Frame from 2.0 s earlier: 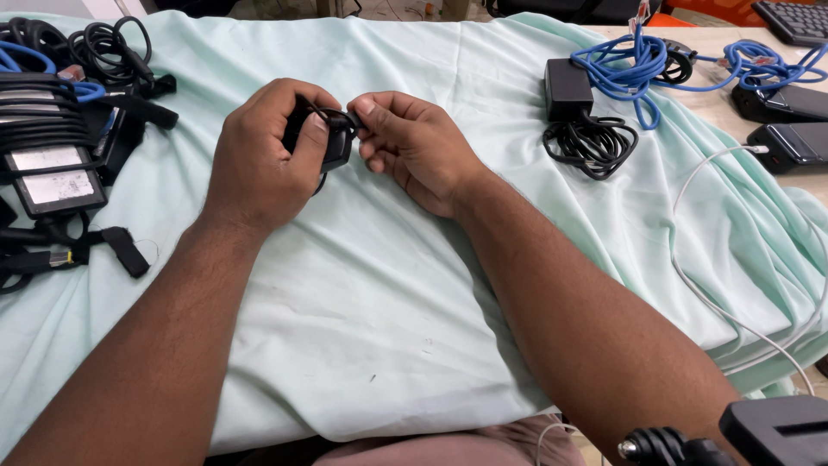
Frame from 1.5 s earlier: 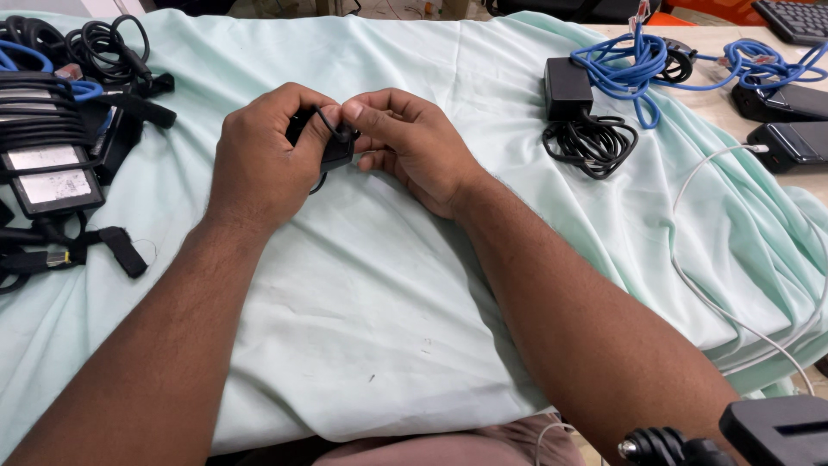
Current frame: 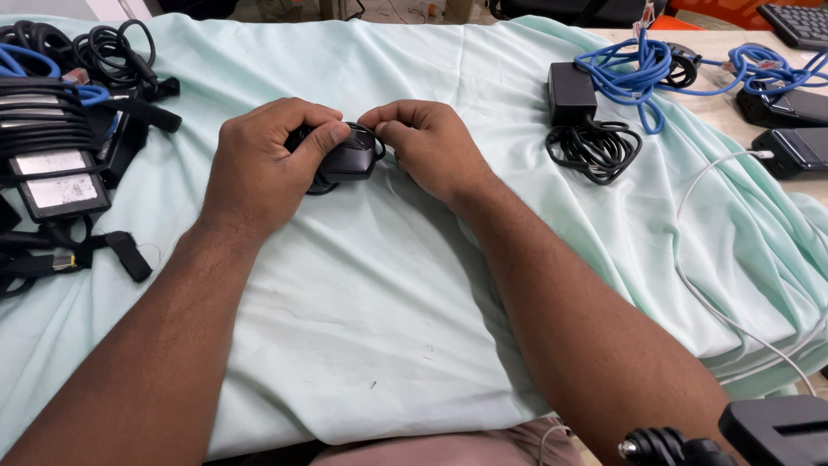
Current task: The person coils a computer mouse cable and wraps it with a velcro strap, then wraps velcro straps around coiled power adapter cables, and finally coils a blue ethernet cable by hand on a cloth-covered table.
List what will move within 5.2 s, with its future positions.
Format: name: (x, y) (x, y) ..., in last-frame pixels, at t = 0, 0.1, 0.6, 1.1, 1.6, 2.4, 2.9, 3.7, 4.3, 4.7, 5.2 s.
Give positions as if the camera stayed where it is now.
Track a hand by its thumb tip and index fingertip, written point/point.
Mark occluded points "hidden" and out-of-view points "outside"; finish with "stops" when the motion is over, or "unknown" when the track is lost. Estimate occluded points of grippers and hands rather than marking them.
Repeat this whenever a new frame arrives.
black wired computer mouse: (326, 155) (326, 156) (312, 165) (318, 157) (331, 154) (320, 149) (327, 154) (347, 109) (355, 92) (369, 122) (362, 116)
left hand: (341, 128)/(338, 131) (339, 125)/(336, 132) (258, 69)/(277, 96) (237, 75)/(263, 102) (347, 134)/(322, 128) (308, 99)/(298, 118) (333, 128)/(322, 123) (287, 98)/(261, 65) (346, 138)/(294, 86) (326, 120)/(286, 66) (272, 117)/(290, 115)
right hand: (382, 129)/(366, 131) (382, 125)/(364, 126) (341, 133)/(340, 152) (360, 111)/(350, 123) (376, 111)/(367, 110) (355, 117)/(358, 125) (361, 115)/(360, 129) (405, 83)/(389, 99) (384, 71)/(387, 77) (368, 85)/(384, 98) (391, 69)/(388, 92)

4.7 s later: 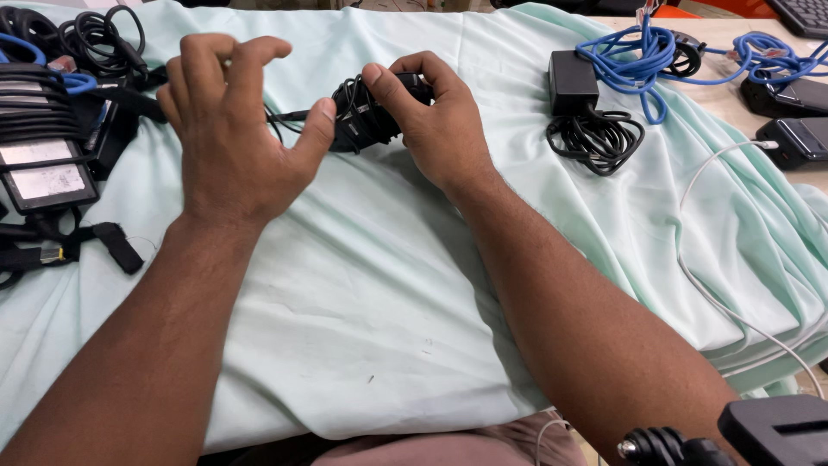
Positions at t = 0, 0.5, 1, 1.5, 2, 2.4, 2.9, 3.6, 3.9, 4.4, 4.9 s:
black wired computer mouse: (370, 110) (362, 104) (352, 93) (358, 106) (346, 96) (382, 79) (349, 110) (403, 232) (422, 277) (428, 274) (405, 237)
left hand: (326, 107)/(284, 49) (269, 103)/(288, 102) (382, 149)/(338, 194) (305, 113)/(324, 43) (348, 127)/(315, 111) (298, 98)/(272, 85) (344, 144)/(333, 86) (290, 90)/(298, 82) (334, 101)/(354, 92) (365, 144)/(350, 151) (373, 171)/(360, 180)
right hand: (369, 71)/(386, 85) (393, 54)/(389, 78) (372, 76)/(386, 63) (369, 80)/(387, 61) (373, 69)/(391, 48) (399, 56)/(428, 42) (357, 84)/(380, 59) (364, 110)/(355, 113) (341, 130)/(342, 160) (363, 88)/(382, 137) (385, 84)/(366, 109)

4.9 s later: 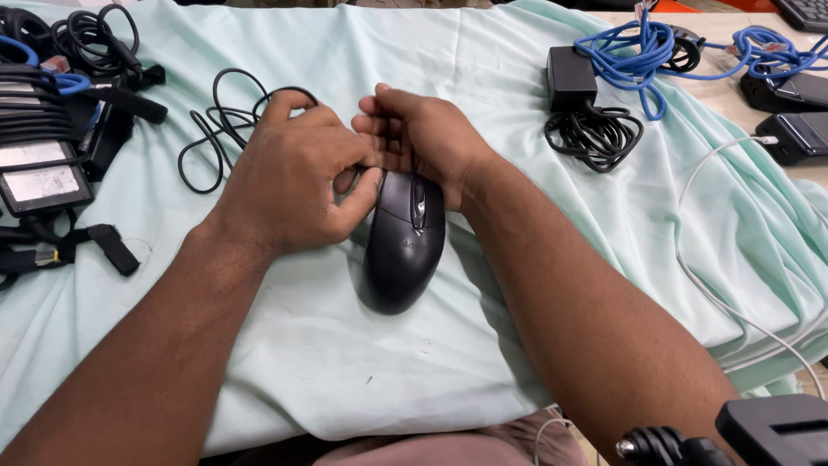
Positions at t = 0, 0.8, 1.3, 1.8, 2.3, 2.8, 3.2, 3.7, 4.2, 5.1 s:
black wired computer mouse: (404, 239) (373, 245) (371, 235) (392, 265) (372, 232) (392, 244) (398, 253) (378, 217) (396, 215) (350, 235)
left hand: (372, 174)/(358, 183) (354, 148)/(358, 152) (313, 109)/(330, 102) (298, 106)/(290, 93) (289, 111)/(304, 109) (361, 133)/(360, 93) (362, 143)/(352, 135) (320, 154)/(343, 76) (340, 156)/(360, 177) (360, 176)/(341, 186)
right hand: (383, 87)/(364, 112) (388, 44)/(393, 93) (404, 43)/(389, 80) (382, 58)/(384, 112) (362, 130)/(355, 106) (347, 122)/(351, 148) (341, 157)/(332, 154) (410, 69)/(388, 84) (416, 73)/(395, 99) (401, 35)/(381, 81)

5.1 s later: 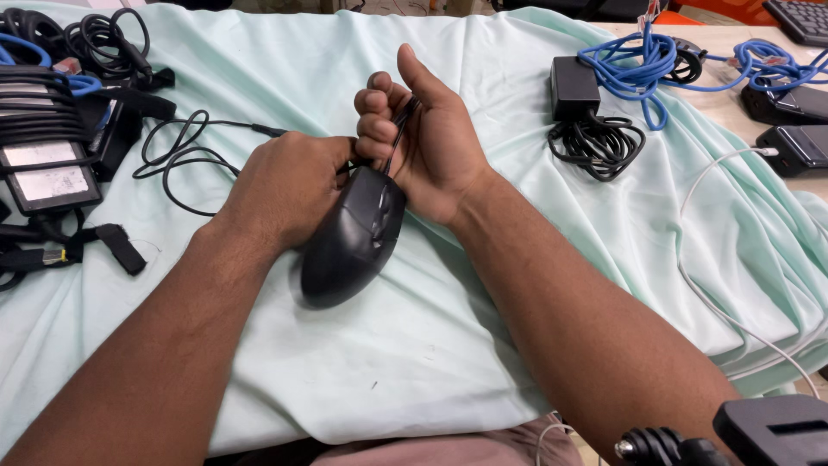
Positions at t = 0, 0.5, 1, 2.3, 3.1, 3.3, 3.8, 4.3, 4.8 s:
black wired computer mouse: (353, 237) (414, 243) (418, 267) (393, 247) (454, 316) (393, 285) (392, 247) (447, 321) (388, 233)
left hand: (364, 179)/(344, 189) (377, 141)/(359, 140) (311, 98)/(300, 94) (365, 188)/(358, 197) (354, 134)/(328, 156) (359, 165)/(363, 167) (369, 160)/(348, 169) (358, 130)/(332, 156) (362, 174)/(341, 198)
right hand: (407, 42)/(388, 86) (387, 81)/(367, 132) (322, 150)/(326, 164) (399, 58)/(360, 87) (360, 81)/(398, 201) (381, 51)/(388, 134) (393, 72)/(366, 115) (363, 74)/(401, 188) (424, 54)/(399, 80)

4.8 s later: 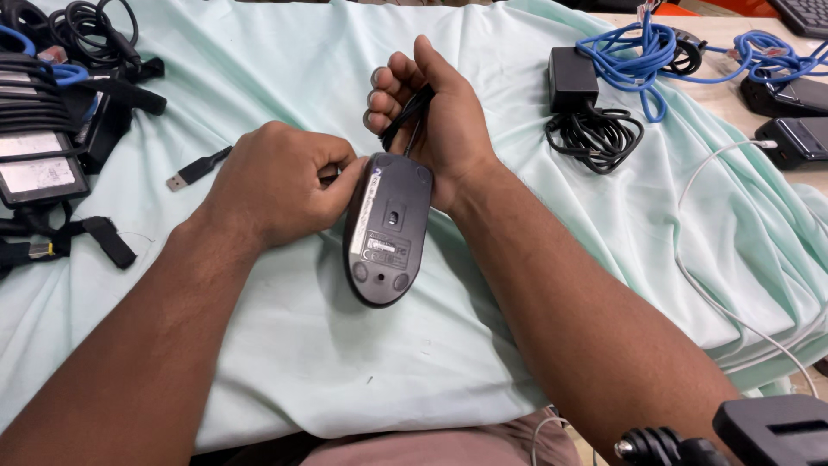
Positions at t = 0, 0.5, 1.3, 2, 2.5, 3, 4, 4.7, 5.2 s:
black wired computer mouse: (387, 228) (437, 306) (376, 224) (367, 251) (426, 300) (459, 317) (424, 266) (395, 265) (384, 263)
left hand: (360, 168)/(339, 192) (373, 139)/(342, 149) (359, 154)/(344, 195) (352, 132)/(342, 124) (386, 149)/(356, 130) (339, 103)/(342, 163) (337, 102)/(357, 105) (331, 115)/(350, 104) (344, 131)/(347, 119)
right hand: (424, 44)/(398, 71) (349, 67)/(368, 183) (436, 15)/(416, 56) (378, 62)/(362, 120) (355, 69)/(349, 169) (355, 91)/(402, 190) (399, 33)/(424, 113) (382, 45)/(405, 120) (374, 53)/(384, 132)

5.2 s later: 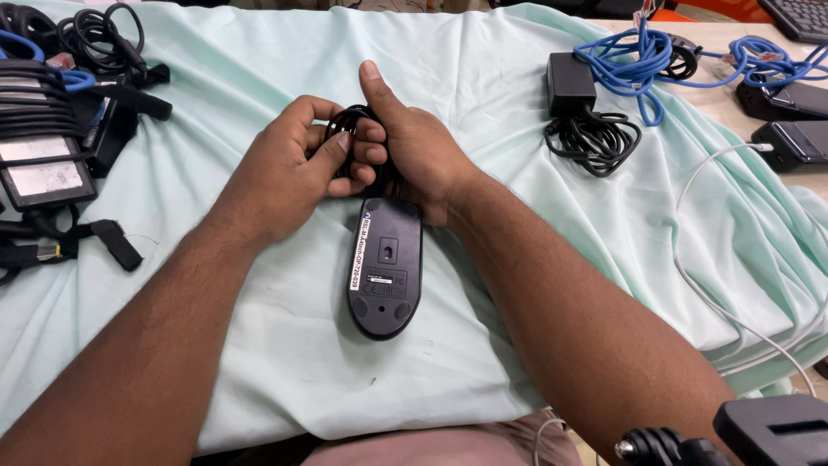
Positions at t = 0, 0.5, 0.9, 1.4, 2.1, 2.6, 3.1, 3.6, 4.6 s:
black wired computer mouse: (384, 265) (384, 267) (384, 256) (392, 232) (395, 230) (401, 244) (404, 252) (403, 240) (398, 239)
left hand: (344, 136)/(347, 123) (338, 147)/(348, 158) (336, 139)/(345, 124) (337, 135)/(340, 112) (340, 120)/(334, 102) (317, 82)/(301, 82) (284, 75)/(271, 89) (329, 141)/(333, 99) (344, 161)/(340, 96)
right hand: (373, 59)/(384, 137) (330, 103)/(350, 156) (326, 130)/(333, 155) (359, 122)/(353, 98) (357, 123)/(347, 112) (340, 141)/(326, 119) (317, 150)/(315, 156) (338, 124)/(344, 132) (352, 115)/(346, 111)

